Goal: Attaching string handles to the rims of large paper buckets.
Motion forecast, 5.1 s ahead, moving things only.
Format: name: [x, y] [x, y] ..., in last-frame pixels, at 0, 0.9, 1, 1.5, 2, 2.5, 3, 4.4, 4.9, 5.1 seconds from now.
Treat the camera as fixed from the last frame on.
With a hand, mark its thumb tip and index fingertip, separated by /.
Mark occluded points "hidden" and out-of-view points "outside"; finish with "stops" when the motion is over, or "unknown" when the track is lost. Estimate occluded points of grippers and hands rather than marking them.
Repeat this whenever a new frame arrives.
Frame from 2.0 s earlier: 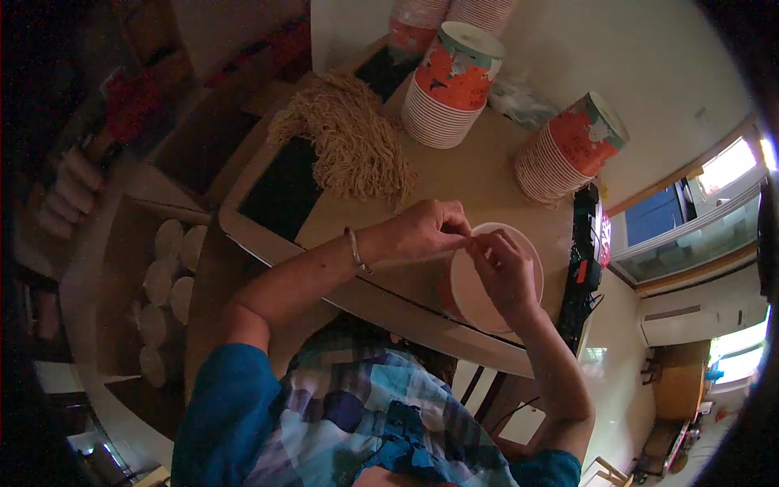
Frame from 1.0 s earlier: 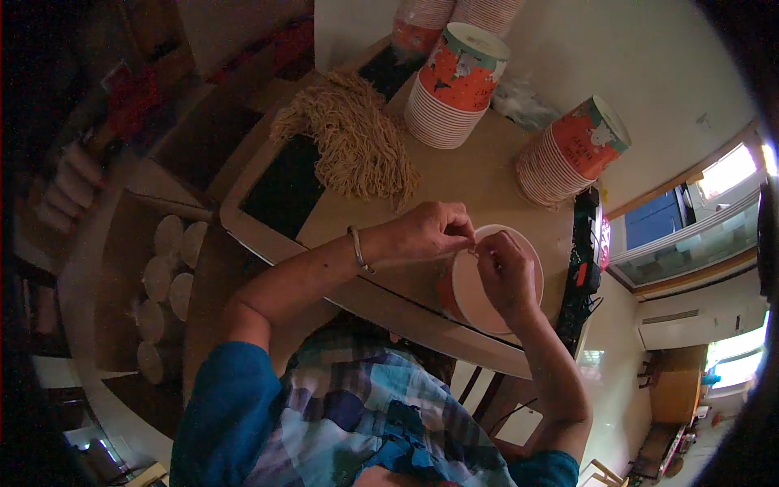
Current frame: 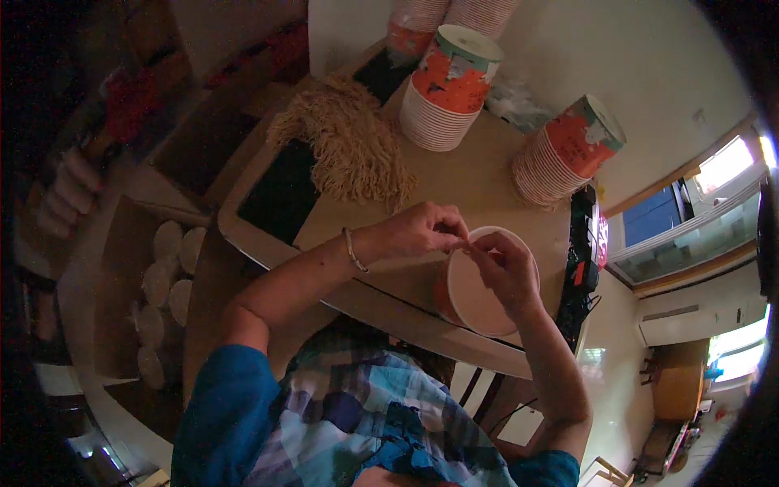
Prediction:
left hand: [458, 248]/[463, 245] [460, 253]/[463, 250] [458, 253]/[463, 250] [459, 253]/[462, 247] [460, 252]/[459, 247] [459, 248]/[458, 243] [448, 245]/[447, 245] [456, 258]/[458, 250] [452, 255]/[453, 248] [448, 253]/[449, 246]
right hand: [470, 250]/[473, 249] [473, 253]/[474, 251] [473, 256]/[473, 252] [473, 255]/[474, 248] [477, 255]/[478, 251] [475, 258]/[480, 258] [472, 266]/[481, 266] stops

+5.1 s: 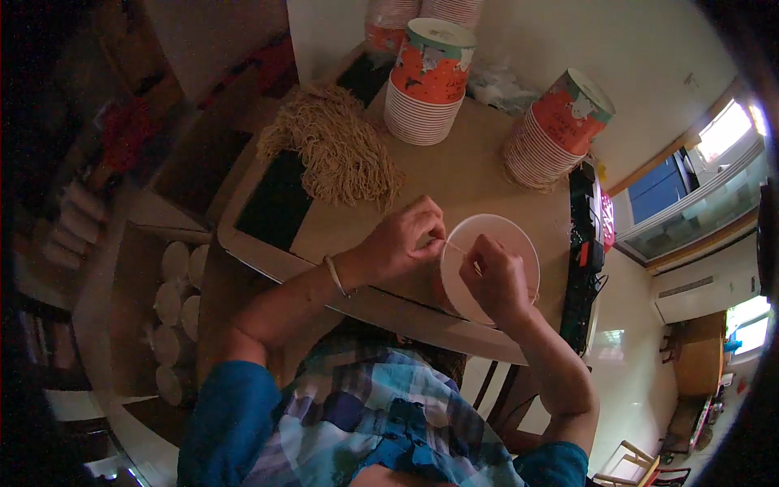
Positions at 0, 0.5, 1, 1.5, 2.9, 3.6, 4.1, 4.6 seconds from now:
beige string handle: [455, 247] [447, 245] [453, 242] [455, 245] [459, 230] stops
right hand: [468, 261]/[476, 259] [461, 255]/[469, 251] [458, 251]/[466, 245] [463, 248]/[467, 243] [483, 232]/[481, 237] [482, 224]/[481, 233] stops

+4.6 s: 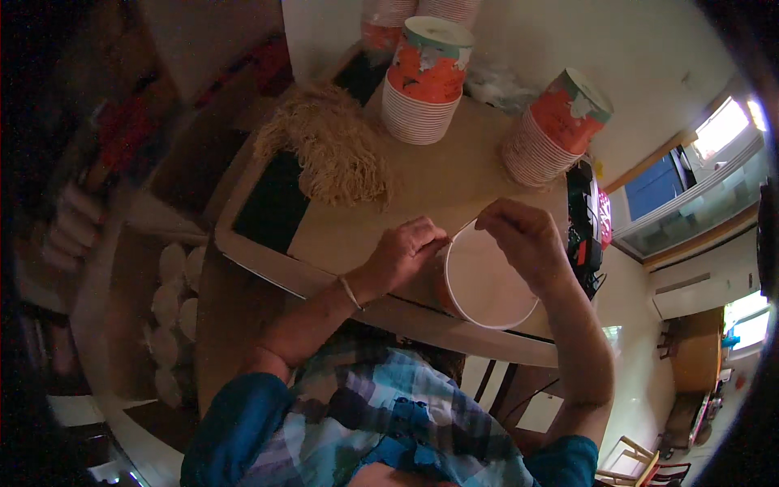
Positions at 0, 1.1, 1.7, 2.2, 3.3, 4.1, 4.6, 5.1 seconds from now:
orange and green paper bucket: [488, 275] [491, 271] [491, 273] [492, 273] [655, 102] [617, 64] [603, 80] [584, 87]
beige string handle: [463, 229] [487, 215] [508, 220] [534, 252] [687, 155] hidden hidden [605, 138]
left hand: [439, 245]/[444, 237] [454, 232]/[450, 228] [450, 228]/[448, 231] [455, 238]/[453, 231] [594, 85]/[590, 74] [569, 51]/[569, 52] [558, 63]/[556, 63] [539, 78]/[543, 76]
right hand: [487, 224]/[485, 230] [512, 212]/[512, 215] [509, 226]/[504, 229] [531, 254]/[537, 255] [678, 182]/[684, 179] [628, 115]/[629, 111] [608, 136]/[608, 124] [592, 137]/[597, 135]

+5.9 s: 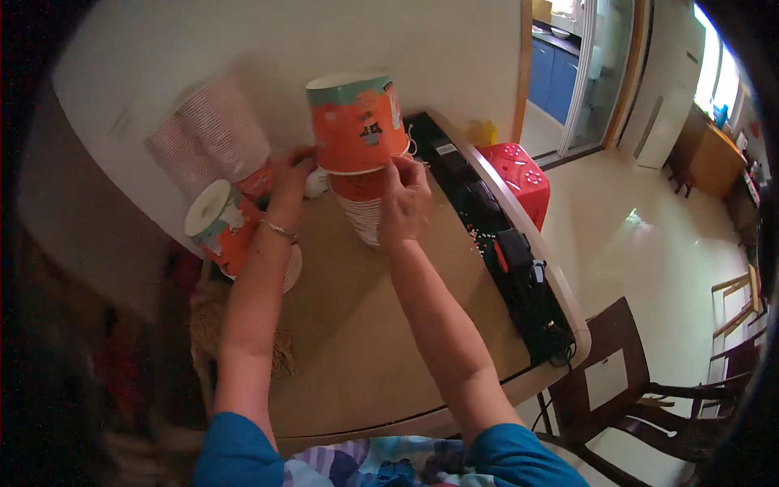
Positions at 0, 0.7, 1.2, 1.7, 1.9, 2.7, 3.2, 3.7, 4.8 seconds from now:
orange and green paper bucket: [357, 124] [356, 127] [359, 132] [365, 142] [359, 140] [365, 141] [367, 144] [370, 145] [381, 137]
beige string handle: [411, 146] [409, 147] [412, 153] [418, 160] [413, 156] [417, 161] [410, 158] [415, 158] [420, 158]
left hand: [316, 156]/[318, 149] [314, 154]/[317, 149] [318, 158]/[318, 151] [325, 166]/[325, 160] [321, 169]/[321, 162] [302, 130]/[301, 119] [337, 123]/[326, 109] [342, 126]/[329, 114] [332, 195]/[332, 196]
right hand: [391, 162]/[395, 160] [381, 167]/[383, 169] [381, 176]/[381, 180] [388, 186]/[389, 191] [386, 188]/[384, 195] [423, 149]/[424, 139] [412, 156]/[412, 147] [421, 159]/[416, 150] [406, 242]/[398, 241]

